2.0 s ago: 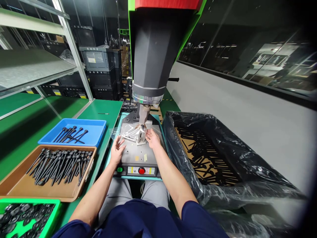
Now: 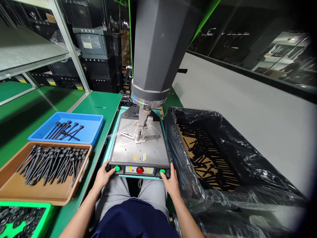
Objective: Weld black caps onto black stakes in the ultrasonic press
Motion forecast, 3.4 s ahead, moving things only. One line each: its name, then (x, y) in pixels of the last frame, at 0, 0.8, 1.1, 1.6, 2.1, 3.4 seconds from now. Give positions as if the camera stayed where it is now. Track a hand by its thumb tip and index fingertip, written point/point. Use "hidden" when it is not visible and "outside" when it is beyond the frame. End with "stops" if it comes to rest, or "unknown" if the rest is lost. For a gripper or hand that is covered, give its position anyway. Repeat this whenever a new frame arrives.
black stake with cap: (139, 132) (139, 132) (139, 132) (139, 132) (142, 127) (144, 153)
left hand: (114, 168)/(112, 161) (135, 143)/(130, 132) (126, 138)/(126, 133) (122, 137)/(121, 132) (124, 136)/(122, 129) (134, 171)/(135, 170)
right hand: (163, 172)/(171, 163) (165, 171)/(171, 163) (167, 168)/(169, 162) (138, 138)/(136, 134) (141, 124)/(142, 122) (138, 156)/(142, 151)

